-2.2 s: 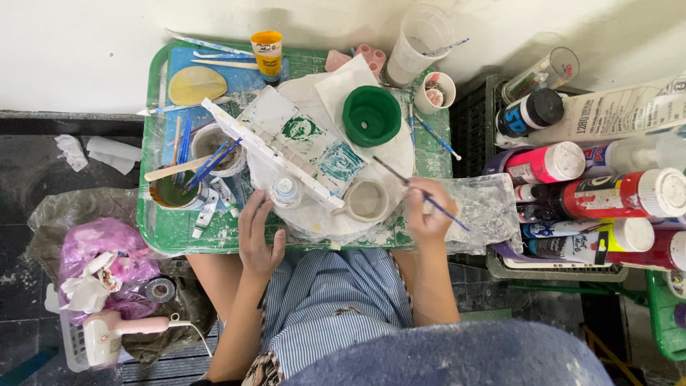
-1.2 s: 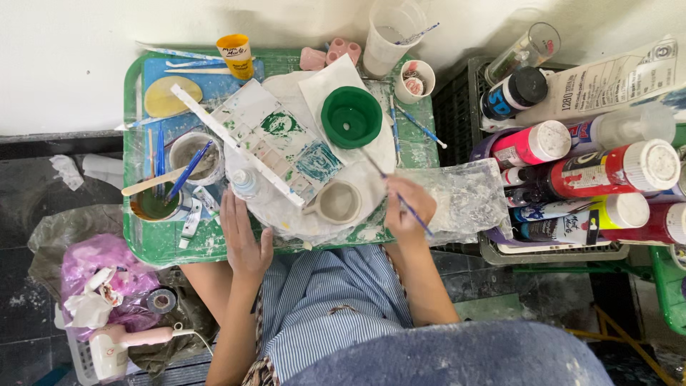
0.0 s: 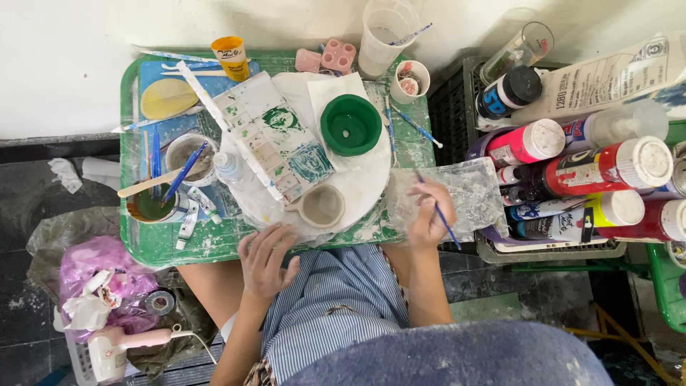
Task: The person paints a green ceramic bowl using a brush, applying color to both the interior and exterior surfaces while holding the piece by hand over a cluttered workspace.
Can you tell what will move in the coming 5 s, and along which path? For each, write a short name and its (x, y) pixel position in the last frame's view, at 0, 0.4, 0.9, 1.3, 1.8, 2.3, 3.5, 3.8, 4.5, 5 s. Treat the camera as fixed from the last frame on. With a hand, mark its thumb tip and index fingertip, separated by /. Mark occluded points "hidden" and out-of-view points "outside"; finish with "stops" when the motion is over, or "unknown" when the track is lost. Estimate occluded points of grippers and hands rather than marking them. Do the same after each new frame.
green ceramic bowl: (350, 125) (350, 125) (350, 125) (350, 125) (350, 125) (350, 125) (348, 176) (363, 190) (359, 199) (346, 196)
blue-handled paintbrush: (437, 209) (409, 211) (391, 195) (351, 98) (351, 120) (341, 140) stops
white folding paint palette: (268, 134) (274, 124) (282, 112) (293, 109) (293, 109) (292, 108) (291, 108) (300, 107) (309, 103) (308, 103)
small gray clay mug: (322, 206) (297, 206) (272, 194) (266, 187) (258, 182) (258, 181) (258, 183) (252, 170) (246, 157) (242, 149)
small clear spray bottle: (227, 165) (215, 134) (221, 99) (235, 83) (237, 75) (239, 74) (236, 77) (250, 63) (265, 55) (270, 50)
white paper napkin: (341, 110) (353, 119) (360, 140) (363, 155) (360, 162) (353, 164) (354, 163) (344, 181) (335, 189) (335, 192)
left hand: (295, 253)/(286, 235) (273, 242)/(257, 222) (275, 235)/(248, 210) (259, 224)/(225, 197) (248, 224)/(215, 191) (271, 238)/(248, 221) (336, 235)/(321, 201) (325, 232)/(310, 204) (312, 225)/(302, 200) (317, 233)/(302, 203)
right hand: (426, 196)/(418, 186) (411, 204)/(413, 188) (416, 184)/(421, 183) (366, 80)/(363, 82) (400, 112)/(404, 108) (339, 213)/(394, 163) (329, 196)/(393, 154) (350, 206)/(407, 187) (353, 210)/(395, 197) (339, 232)/(373, 163)

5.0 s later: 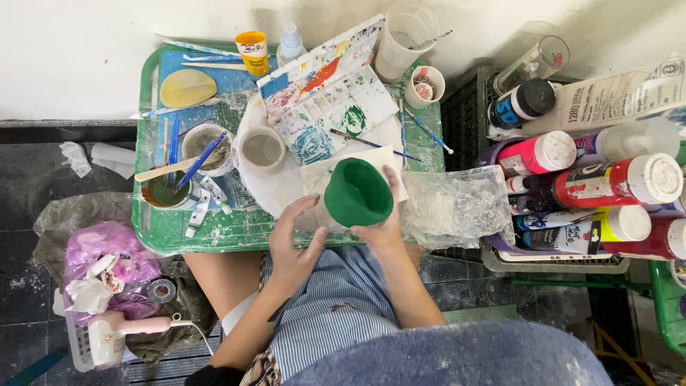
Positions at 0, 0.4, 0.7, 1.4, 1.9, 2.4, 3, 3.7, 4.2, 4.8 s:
green ceramic bowl: (359, 193) (357, 190) (346, 193) (303, 189) (305, 188) (301, 204) (306, 202) (309, 203) stops
blue-handled paintbrush: (376, 146) (376, 146) (376, 146) (376, 154) (418, 159) (341, 206) (328, 217) (349, 223) (360, 209) (345, 245)
left hand: (325, 230)/(312, 199) (325, 214)/(332, 185) (313, 207)/(333, 187) (263, 191)/(306, 182) (268, 185)/(313, 185) (285, 191)/(314, 196) (273, 183)/(313, 194) (272, 185)/(314, 191) (273, 186)/(316, 192) (273, 188)/(315, 197)
right hand: (349, 229)/(384, 163) (352, 225)/(372, 153) (335, 233)/(379, 157) (408, 167)/(410, 161) (451, 168)/(440, 165) (367, 207)/(364, 204) (354, 219)/(348, 220) (376, 228)/(367, 225) (393, 222)/(382, 216) (368, 246)/(358, 245)

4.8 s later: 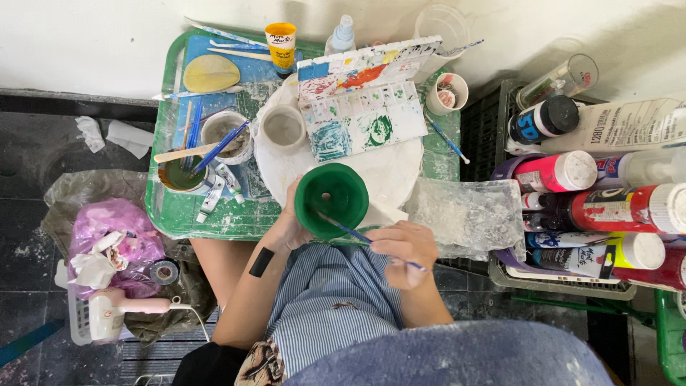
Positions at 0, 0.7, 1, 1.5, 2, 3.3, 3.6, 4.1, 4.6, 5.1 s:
green ceramic bowl: (331, 200) (334, 204) (335, 204) (337, 204) (343, 208) (344, 184) (351, 179) (355, 185) stops
blue-handled paintbrush: (370, 241) (385, 227) (390, 225) (434, 209) (408, 212) (423, 171) (423, 172) (423, 169) (479, 205) (449, 203)
left hand: (294, 178)/(333, 192) (296, 178)/(334, 187) (298, 179)/(338, 188) (300, 178)/(336, 183) (305, 180)/(337, 181) (337, 202)/(321, 152) (344, 209)/(336, 150) (342, 217)/(342, 161) (316, 218)/(293, 160) (307, 207)/(310, 187)
right hand: (391, 245)/(381, 243) (410, 237)/(397, 233) (410, 231)/(400, 229) (471, 221)/(460, 214) (425, 209)/(419, 208) (391, 194)/(395, 193) (391, 194)/(395, 194) (396, 189)/(398, 190) (472, 241)/(464, 226) (444, 216)/(438, 195)

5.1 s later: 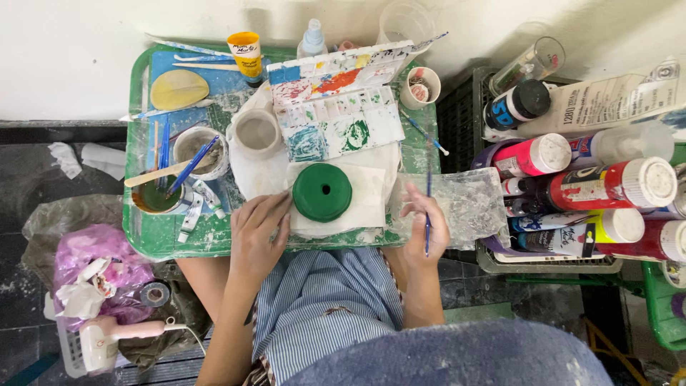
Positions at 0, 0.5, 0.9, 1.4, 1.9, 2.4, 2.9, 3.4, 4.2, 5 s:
blue-handled paintbrush: (429, 199) (400, 156) (390, 148) (395, 137) (396, 140) (273, 222) (268, 194) (407, 147) (409, 146) (414, 143)
small clear spray bottle: (312, 40) (301, 46) (294, 41) stops
left hand: (288, 217)/(288, 197) (290, 210)/(294, 186) (295, 216)/(293, 191) (294, 216)/(294, 192) (294, 215)/(293, 191) (322, 222)/(329, 193) (313, 225)/(310, 192) (303, 229)/(299, 197) stops
right hand: (424, 213)/(418, 193) (404, 157)/(395, 152) (398, 153)/(388, 151) (402, 135)/(392, 138) (401, 139)/(392, 144) (262, 223)/(261, 213) (253, 195)/(248, 190) (412, 144)/(402, 144) (420, 141)/(407, 144) (418, 141)/(404, 142)

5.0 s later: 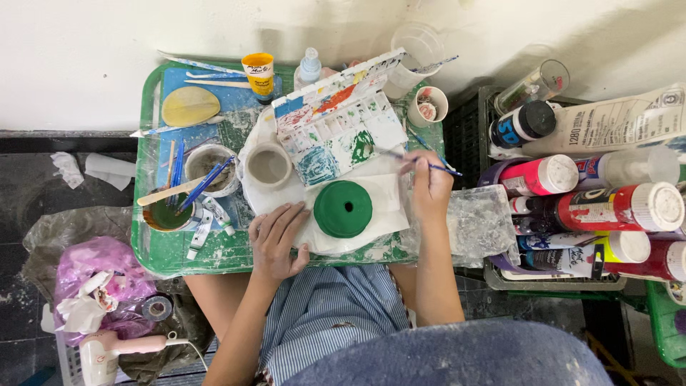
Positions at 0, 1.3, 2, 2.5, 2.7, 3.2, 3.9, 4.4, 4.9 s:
blue-handled paintbrush: (418, 162) (414, 161) (424, 222) (428, 249) (425, 229) (428, 235) (424, 258) (414, 263) (387, 254)
right hand: (422, 160)/(408, 160) (424, 161)/(410, 160) (440, 223)/(428, 216) (437, 247)/(425, 240) (438, 234)/(423, 224) (441, 239)/(427, 231) (427, 256)/(415, 248) (419, 258)/(406, 250) (394, 255)/(381, 248)

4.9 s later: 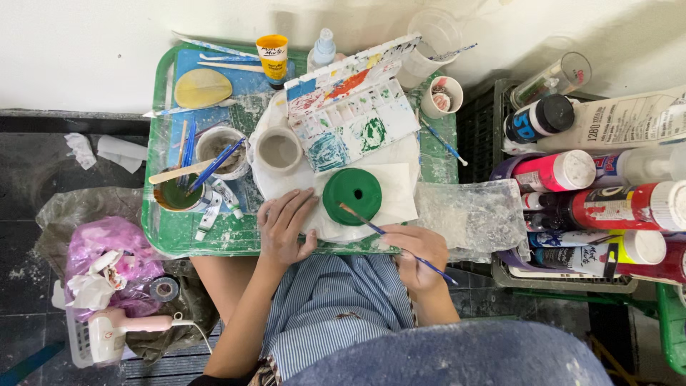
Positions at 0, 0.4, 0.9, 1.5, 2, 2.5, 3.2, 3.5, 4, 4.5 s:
blue-handled paintbrush: (398, 243) (402, 246) (402, 249) (403, 255) (446, 240) (440, 226) (429, 234) (435, 229) (420, 224) (445, 210)
white folding paint palette: (353, 105) (353, 105) (353, 105) (353, 105) (353, 105) (342, 108) (322, 116) stops
small gray clay mug: (279, 149) (279, 149) (279, 149) (279, 149) (279, 149) (286, 169) (310, 202) stops
small clear spray bottle: (323, 50) (323, 50) (323, 50) (323, 50) (323, 50) (304, 63) (269, 105) stops
white paper napkin: (367, 198) (367, 198) (367, 198) (367, 198) (367, 198) (382, 187) (390, 153) stops
left hand: (315, 226)/(313, 197) (316, 227)/(313, 198) (316, 226)/(314, 197) (316, 226)/(314, 197) (315, 226)/(313, 197) (332, 242)/(330, 211) (318, 251)/(309, 235) (303, 240)/(282, 217) (291, 230)/(273, 203) (293, 229)/(275, 204)
right hand: (405, 245)/(391, 237) (401, 245)/(393, 239) (400, 245)/(390, 242) (405, 250)/(395, 247) (461, 250)/(433, 239) (445, 225)/(434, 219) (424, 225)/(415, 220) (431, 222)/(422, 218) (421, 223)/(415, 217) (445, 202)/(436, 201)

